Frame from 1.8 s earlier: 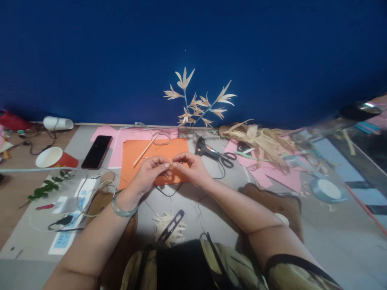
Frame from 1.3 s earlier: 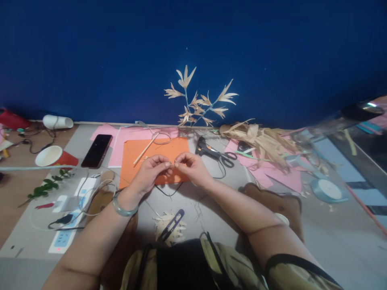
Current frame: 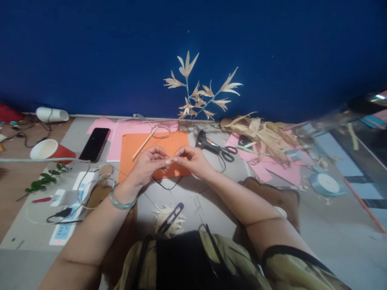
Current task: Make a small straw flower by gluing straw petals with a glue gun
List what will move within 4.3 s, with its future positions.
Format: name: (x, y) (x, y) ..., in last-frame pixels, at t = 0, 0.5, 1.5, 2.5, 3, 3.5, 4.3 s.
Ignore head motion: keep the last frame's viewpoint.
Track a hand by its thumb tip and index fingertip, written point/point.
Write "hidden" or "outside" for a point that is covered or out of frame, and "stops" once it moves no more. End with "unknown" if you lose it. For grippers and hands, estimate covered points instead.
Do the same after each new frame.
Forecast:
left hand: (171, 161)/(165, 155) (172, 159)/(168, 156) (173, 162)/(171, 161) (171, 161)/(175, 159) (171, 161)/(171, 162) stops

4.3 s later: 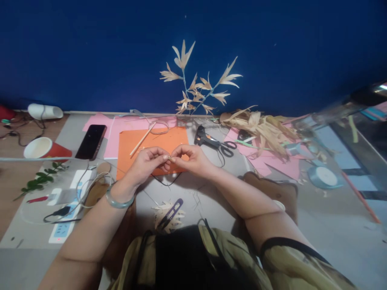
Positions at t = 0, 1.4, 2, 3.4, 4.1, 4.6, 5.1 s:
left hand: (171, 156)/(168, 158) (169, 155)/(165, 158) (168, 154)/(165, 159) (169, 155)/(155, 153) (167, 154)/(161, 153) (162, 155)/(163, 153) (166, 157)/(167, 157)

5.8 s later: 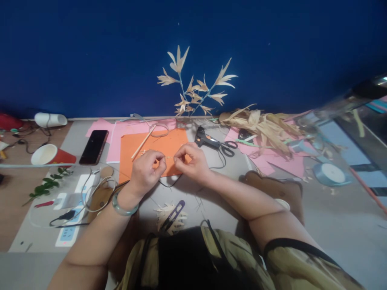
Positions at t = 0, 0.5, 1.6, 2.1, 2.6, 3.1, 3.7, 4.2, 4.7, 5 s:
right hand: (176, 158)/(178, 162) (173, 161)/(172, 154) (170, 159)/(172, 160) (171, 157)/(173, 161) (171, 157)/(171, 159) (172, 157)/(174, 161) stops

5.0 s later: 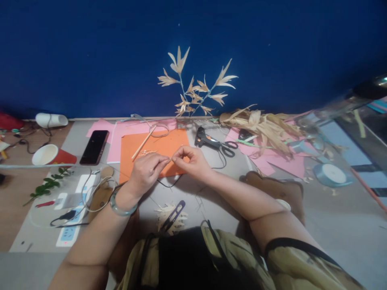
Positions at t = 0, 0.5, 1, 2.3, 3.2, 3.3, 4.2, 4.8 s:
small straw piece on thin wire: (171, 159) (169, 156) (168, 157) (168, 158) (166, 156) (166, 156) (165, 156) (158, 153)
left hand: (167, 162)/(168, 163) (164, 156)/(167, 158) (167, 158)/(168, 160) (166, 157)/(166, 161) (163, 154)/(162, 158) (163, 154)/(162, 158) (160, 153)/(166, 150) (155, 146)/(156, 154)

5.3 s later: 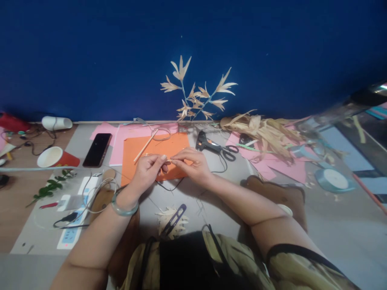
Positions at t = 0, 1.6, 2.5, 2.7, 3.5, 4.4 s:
small straw piece on thin wire: (168, 160) (176, 171) (166, 161) (167, 160) (171, 159) (174, 164)
left hand: (167, 156)/(168, 168) (173, 170)/(173, 173) (167, 158)/(164, 159) (169, 158)/(166, 154) (172, 157)/(168, 164) (177, 165)/(173, 165)
right hand: (171, 161)/(171, 162) (303, 168)/(319, 155) (189, 157)/(191, 160) (190, 167)/(187, 162) (177, 158)/(178, 161) (173, 161)/(177, 162)

